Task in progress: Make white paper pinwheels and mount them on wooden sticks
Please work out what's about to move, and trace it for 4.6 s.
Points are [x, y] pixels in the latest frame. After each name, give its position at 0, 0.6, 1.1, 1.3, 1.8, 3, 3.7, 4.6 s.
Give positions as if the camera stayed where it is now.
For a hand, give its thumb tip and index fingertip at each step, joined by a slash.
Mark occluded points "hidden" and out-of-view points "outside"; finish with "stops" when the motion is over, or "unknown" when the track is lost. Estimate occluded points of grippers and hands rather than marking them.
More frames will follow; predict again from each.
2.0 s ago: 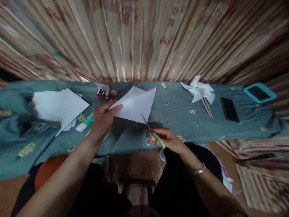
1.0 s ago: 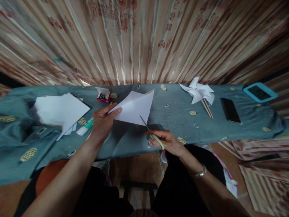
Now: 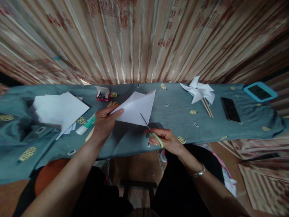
creased white paper square: [137, 108] [139, 111] [140, 112] [140, 112] [142, 114] [141, 114] [140, 111] [142, 115]
left hand: [125, 109]/[122, 105] [126, 111]/[124, 107] [129, 112]/[126, 109] [129, 113]/[126, 109] [131, 114]/[128, 111] [131, 113]/[129, 111] [129, 113]/[127, 110] [132, 115]/[130, 112]
right hand: [150, 140]/[144, 133] [151, 139]/[145, 134] [151, 139]/[146, 135] [150, 139]/[146, 135] [150, 138]/[150, 137] [150, 137]/[148, 134] [151, 138]/[145, 134] [149, 138]/[146, 137]

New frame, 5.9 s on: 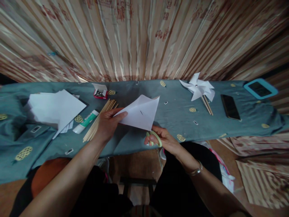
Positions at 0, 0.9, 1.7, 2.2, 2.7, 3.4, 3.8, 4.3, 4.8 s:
creased white paper square: [140, 112] [143, 127] [152, 109] [135, 113] [122, 101] [118, 100] [120, 103] stops
scissors with light green handles: [151, 131] [174, 114] [171, 106] [161, 108] [148, 124] [141, 135] stops
left hand: [128, 112]/[127, 109] [133, 125]/[130, 125] [135, 123]/[131, 109] [136, 121]/[132, 116] [122, 110]/[119, 105] [123, 108]/[117, 103] [125, 111]/[121, 105] [124, 111]/[117, 104] [123, 110]/[117, 103]
right hand: [146, 138]/[141, 135] [163, 124]/[167, 110] [159, 112]/[162, 106] [148, 115]/[151, 110] [139, 132]/[140, 124] [137, 145]/[137, 144] [137, 143]/[137, 143] [137, 144]/[137, 143] [136, 145]/[135, 141]

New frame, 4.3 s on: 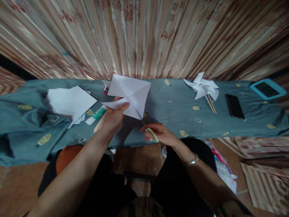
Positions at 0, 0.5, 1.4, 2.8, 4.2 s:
creased white paper square: [129, 97] [128, 97] [130, 98] [133, 101] [133, 100]
left hand: [133, 104]/[126, 98] [131, 104]/[126, 98] [133, 105]/[127, 99] [135, 108]/[130, 105] [135, 109]/[132, 103]

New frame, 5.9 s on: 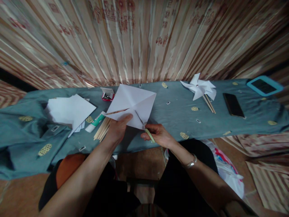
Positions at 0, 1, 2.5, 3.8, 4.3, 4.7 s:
creased white paper square: [132, 106] [133, 107] [133, 107] [150, 122] [152, 113] [147, 105]
scissors with light green handles: [145, 128] [145, 128] [145, 129] [169, 109] [173, 106] [170, 105]
left hand: [134, 115]/[128, 110] [134, 116]/[129, 111] [134, 115]/[128, 109] [144, 128]/[142, 121] [141, 117]/[145, 117] [144, 118]/[142, 119]
right hand: [139, 138]/[144, 136] [138, 138]/[143, 135] [138, 139]/[142, 136] [165, 115]/[163, 114] [163, 112]/[165, 109] [161, 108]/[163, 108]

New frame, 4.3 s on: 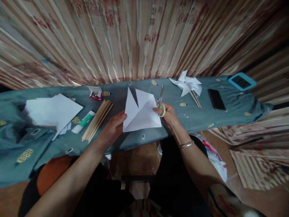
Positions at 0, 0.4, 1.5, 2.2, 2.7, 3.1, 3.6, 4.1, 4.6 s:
creased white paper square: [140, 111] [136, 102] [113, 96] stops
scissors with light green handles: [161, 102] [158, 102] [140, 127] stops
left hand: [129, 115]/[134, 114] [132, 115]/[132, 117] [107, 100]/[107, 99] [108, 103]/[110, 98] [108, 104]/[109, 100] [108, 103]/[107, 98] stops
right hand: [152, 109]/[154, 106] [149, 105]/[152, 106] [137, 133]/[134, 134] [135, 133]/[133, 133] stops

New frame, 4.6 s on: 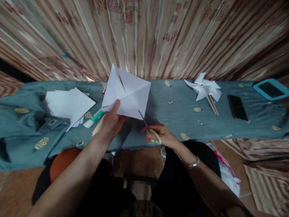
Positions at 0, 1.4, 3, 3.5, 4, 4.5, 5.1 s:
creased white paper square: [126, 95] [135, 101] [135, 101] [135, 101] [135, 101] [131, 98] [135, 101]
left hand: [119, 101]/[120, 95] [127, 105]/[128, 102] [128, 105]/[127, 101] [128, 105]/[126, 100] [128, 105]/[126, 100] [125, 103]/[125, 102] [128, 105]/[127, 103]

